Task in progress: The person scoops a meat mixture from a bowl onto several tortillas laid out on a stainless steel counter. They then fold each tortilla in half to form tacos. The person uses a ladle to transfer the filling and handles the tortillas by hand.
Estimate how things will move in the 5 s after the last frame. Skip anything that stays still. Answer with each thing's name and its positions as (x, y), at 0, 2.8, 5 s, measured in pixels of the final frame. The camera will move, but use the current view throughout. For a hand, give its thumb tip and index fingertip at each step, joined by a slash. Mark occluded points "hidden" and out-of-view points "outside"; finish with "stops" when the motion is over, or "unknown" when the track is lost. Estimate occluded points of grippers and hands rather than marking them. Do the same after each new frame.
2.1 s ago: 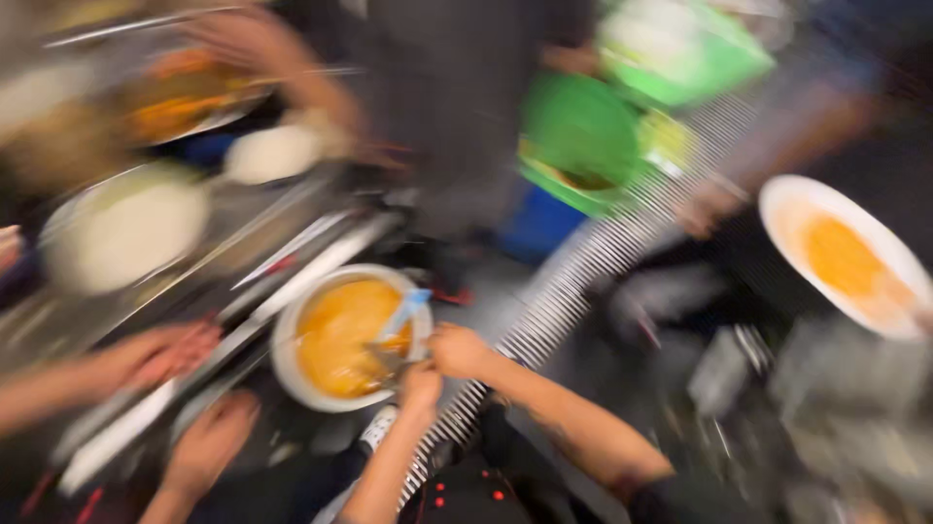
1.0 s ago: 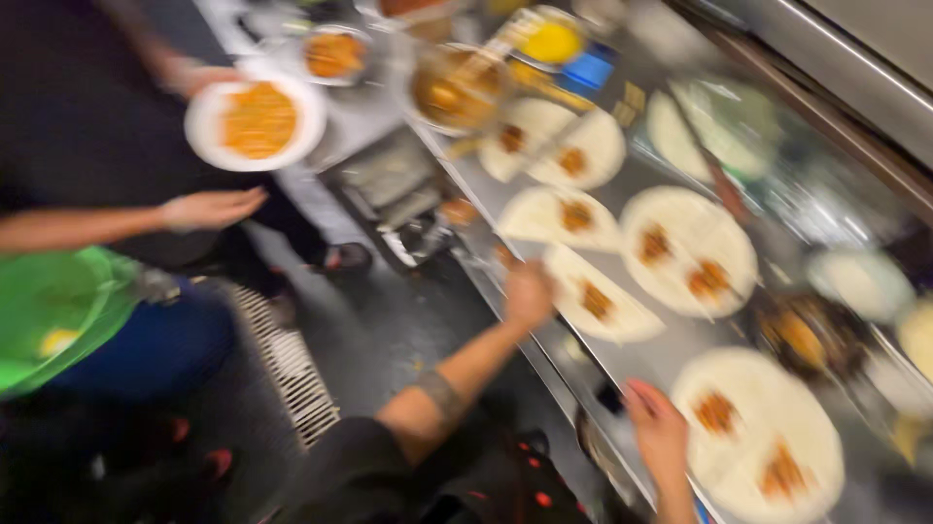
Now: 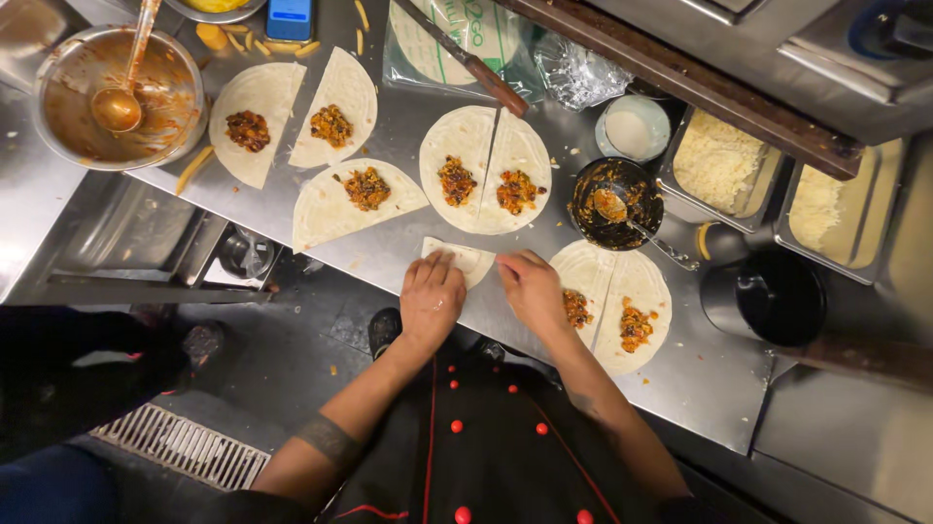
steel oven door with wooden handle: (697, 15) (697, 15) outside
right hand: (501, 269)/(497, 260) (484, 223)/(484, 199) unknown

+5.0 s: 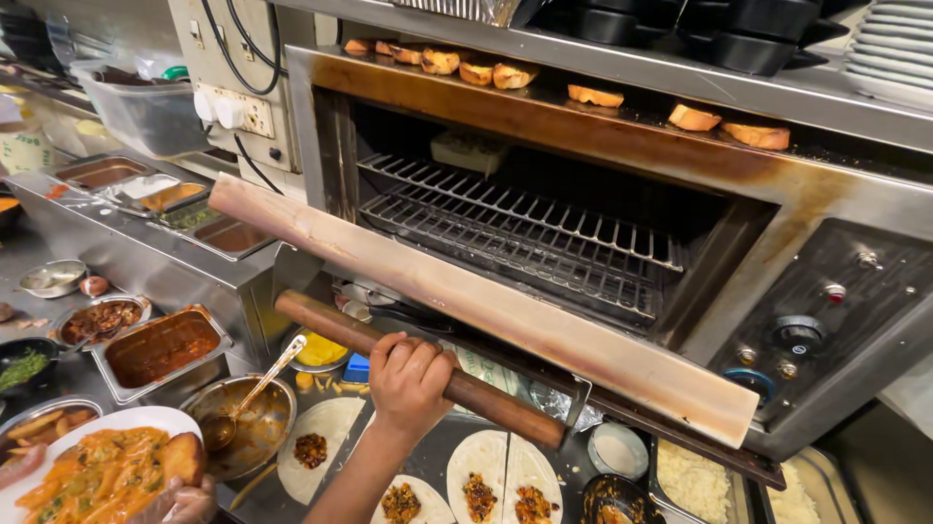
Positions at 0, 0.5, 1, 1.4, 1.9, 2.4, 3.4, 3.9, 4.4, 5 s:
steel oven door with wooden handle: (459, 332) (465, 267) (577, 326) stops
left hand: (452, 358)/(451, 353) (475, 286)/(473, 269) unknown

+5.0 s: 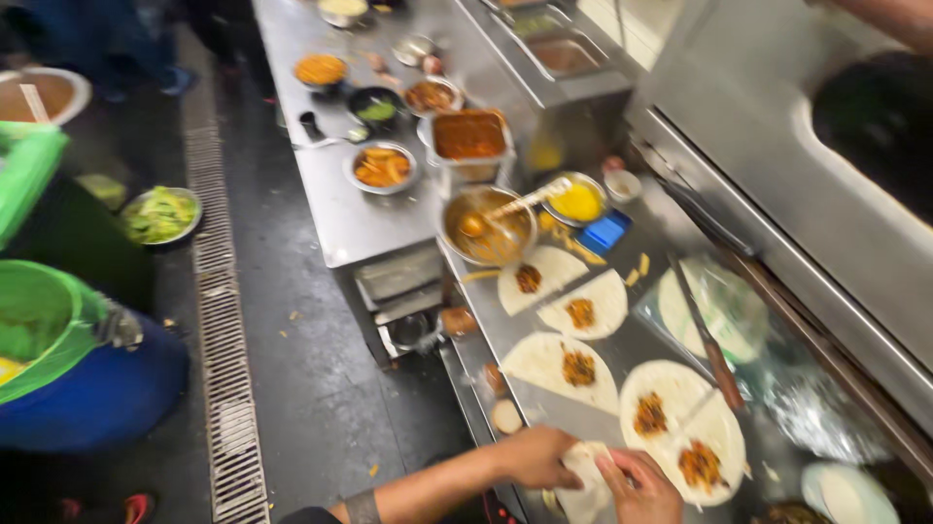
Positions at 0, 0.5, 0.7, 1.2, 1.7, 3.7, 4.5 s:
filled tortilla half: (588, 482) (602, 457) (594, 462) (591, 472) (604, 477) (529, 396) (581, 471)
left hand: (577, 492)/(581, 468) (584, 474)/(595, 444) (577, 477)/(583, 448) (577, 492)/(582, 465) (579, 457)/(601, 448) (530, 419)/(536, 395) (576, 492)/(580, 483)
right hand: (598, 452)/(604, 443) (645, 465)/(648, 457) (613, 478)/(625, 463) (605, 471)/(611, 467) (635, 456)/(629, 450) (564, 374)/(568, 372) (601, 485)/(609, 482)

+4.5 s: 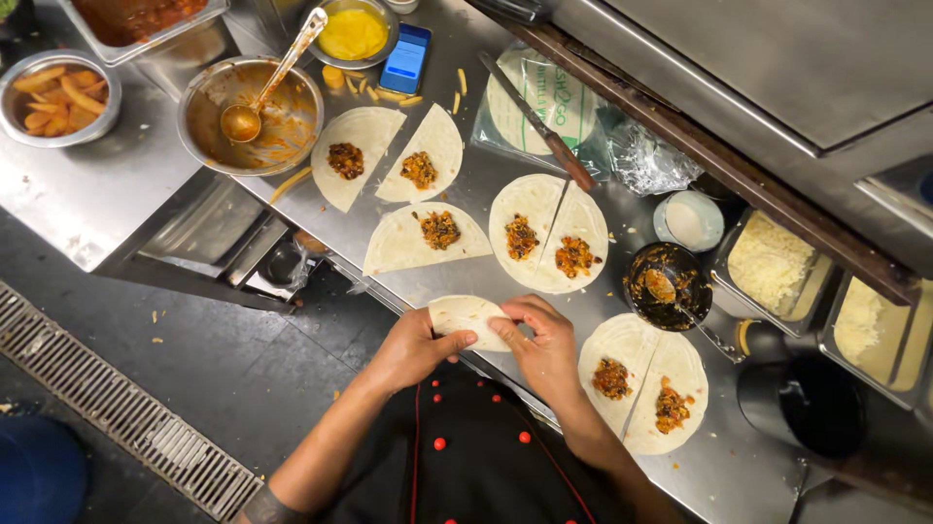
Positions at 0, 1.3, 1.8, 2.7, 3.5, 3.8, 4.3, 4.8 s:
filled tortilla half: (469, 320) (496, 329) (499, 338) (510, 314) (498, 148) (504, 140) stops
left hand: (475, 338)/(478, 327) (488, 341)/(498, 318) (491, 352)/(495, 332) (492, 303)/(504, 300) (497, 156)/(474, 139) (511, 233)/(509, 225) (569, 360)/(573, 339) (640, 318)/(627, 306)
right hand: (493, 320)/(500, 313) (520, 329)/(525, 312) (510, 327)/(510, 316) (539, 343)/(535, 333) (566, 362)/(549, 365) (600, 401)/(588, 396) (693, 387)/(694, 381) (694, 316)/(686, 294)

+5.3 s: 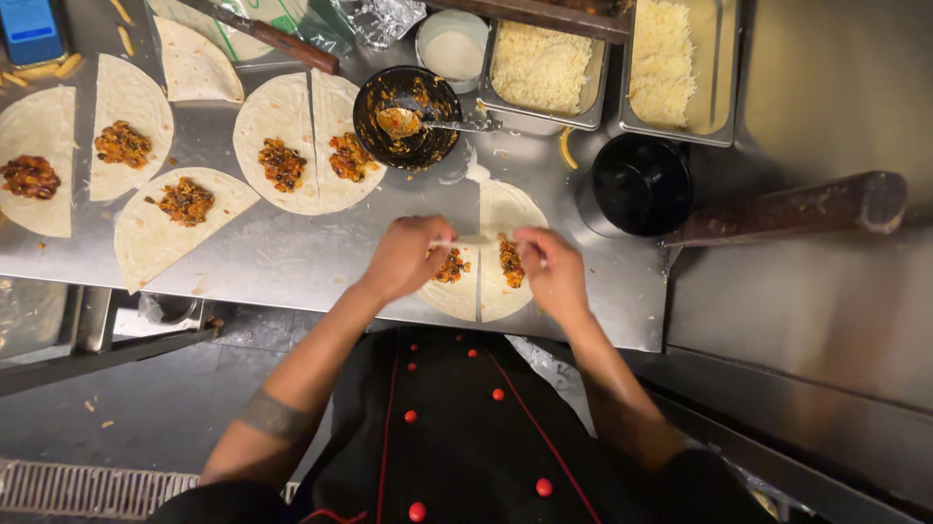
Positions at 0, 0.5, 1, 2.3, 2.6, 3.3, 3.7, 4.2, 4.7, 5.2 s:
left hand: (448, 246)/(448, 238) (430, 300)/(434, 297) (438, 315)/(440, 301) (465, 303)/(466, 281) (462, 305)/(463, 280) (453, 321)/(462, 298) (452, 331)/(458, 308) (458, 351)/(461, 316) (447, 354)/(458, 318) (463, 291)/(458, 258)
right hand: (520, 247)/(515, 234) (496, 310)/(487, 298) (479, 325)/(469, 305) (589, 294)/(586, 275) (612, 289)/(610, 274) stops

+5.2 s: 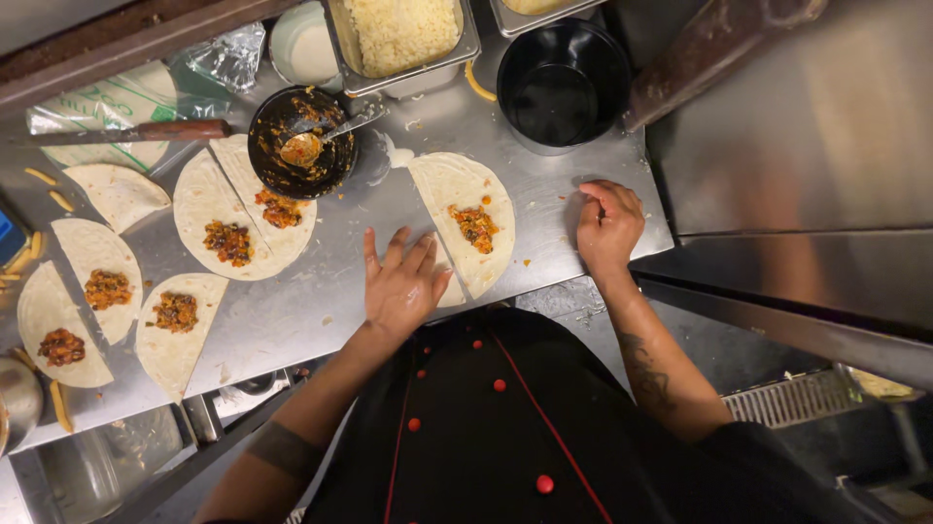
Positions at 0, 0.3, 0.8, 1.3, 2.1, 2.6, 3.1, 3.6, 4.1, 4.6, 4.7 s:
filled tortilla half: (426, 272) (426, 272) (426, 272) (426, 272) (426, 272) (428, 275) (406, 273) (288, 300) (250, 365) (253, 350) (252, 349)
left hand: (448, 272)/(429, 243) (452, 274)/(435, 255) (442, 273)/(436, 246) (445, 296)/(440, 269) (459, 327)/(455, 303) (436, 281)/(416, 239) (408, 255)/(415, 237) (343, 293)/(335, 253) (307, 344)/(288, 307) (315, 319)/(311, 289) (321, 317)/(313, 286)
right hand: (595, 198)/(584, 189) (592, 199)/(582, 190) (591, 199)/(580, 189) (588, 200)/(579, 191) (589, 200)/(579, 191) (593, 197)/(583, 190) (555, 222)/(541, 208) (368, 294)/(342, 246) (361, 271)/(351, 257) (343, 270)/(339, 254) (346, 280)/(334, 257)

